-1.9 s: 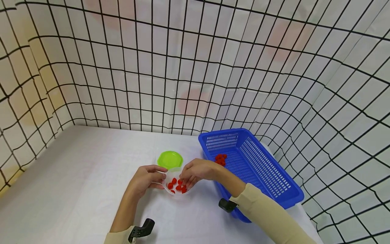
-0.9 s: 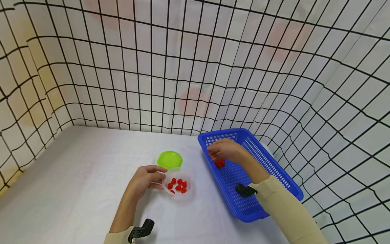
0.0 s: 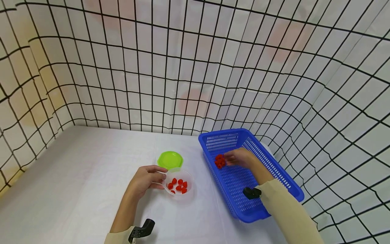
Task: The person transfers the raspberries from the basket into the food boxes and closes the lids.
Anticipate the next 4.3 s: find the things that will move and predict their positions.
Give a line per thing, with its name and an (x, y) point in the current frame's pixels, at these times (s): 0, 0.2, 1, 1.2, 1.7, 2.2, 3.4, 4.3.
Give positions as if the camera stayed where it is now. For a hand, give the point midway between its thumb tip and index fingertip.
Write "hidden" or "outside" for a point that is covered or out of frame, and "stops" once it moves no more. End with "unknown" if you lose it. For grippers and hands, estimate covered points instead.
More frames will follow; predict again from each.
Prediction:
red raspberry: hidden hidden hidden hidden (223, 165) (223, 164) (209, 153) (184, 174)
right hand: (228, 155) (228, 158) (227, 161) (227, 162) (226, 163) (227, 163) (210, 152) (187, 172)

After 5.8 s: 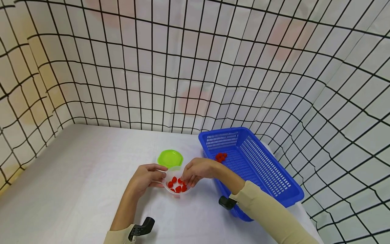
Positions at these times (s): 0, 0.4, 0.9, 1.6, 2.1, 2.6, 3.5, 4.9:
right hand: (185, 180) (186, 174) (196, 157) (216, 145) (224, 152) (226, 158) (224, 163) (227, 162)

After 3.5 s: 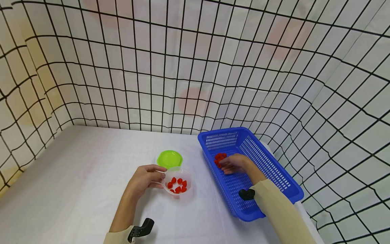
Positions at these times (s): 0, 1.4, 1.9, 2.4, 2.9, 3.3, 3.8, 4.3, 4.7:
red raspberry: (221, 165) (224, 164) (222, 159) (212, 150) (198, 152) (191, 159) (186, 172) (184, 180) (184, 182)
right hand: (223, 163) (227, 162) (224, 156) (215, 149) (202, 150) (193, 158) (188, 170) (185, 177) (185, 179)

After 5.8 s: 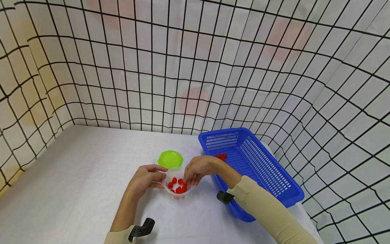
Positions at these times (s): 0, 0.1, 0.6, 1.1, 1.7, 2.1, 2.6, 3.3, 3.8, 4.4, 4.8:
right hand: (187, 181) (186, 181) (189, 166) (204, 149) (226, 148) (232, 151) (232, 152) (231, 152) (229, 153) stops

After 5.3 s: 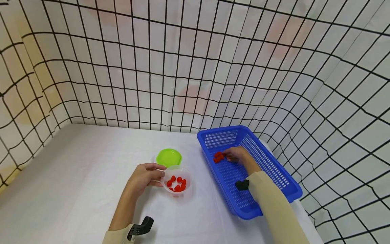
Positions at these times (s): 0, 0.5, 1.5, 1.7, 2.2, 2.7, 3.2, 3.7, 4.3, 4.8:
red raspberry: (224, 155) (225, 152) (210, 144) (201, 145) (186, 155) (180, 168) (177, 173) (177, 175) hidden hidden
right hand: (226, 153) (226, 150) (212, 143) (204, 144) (189, 155) (182, 167) (180, 171) (181, 172) (181, 171) (189, 154)

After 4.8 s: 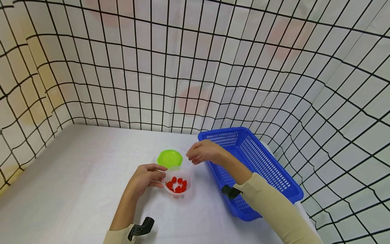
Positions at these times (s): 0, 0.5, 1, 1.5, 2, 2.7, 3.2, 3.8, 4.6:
red raspberry: hidden (223, 159) (223, 159) (223, 159) (223, 159) (223, 159) (224, 158) (217, 149) (198, 148)
right hand: (190, 155) (209, 144) (223, 145) (229, 152) (227, 157) (226, 158) (226, 156) (220, 148) (201, 148)

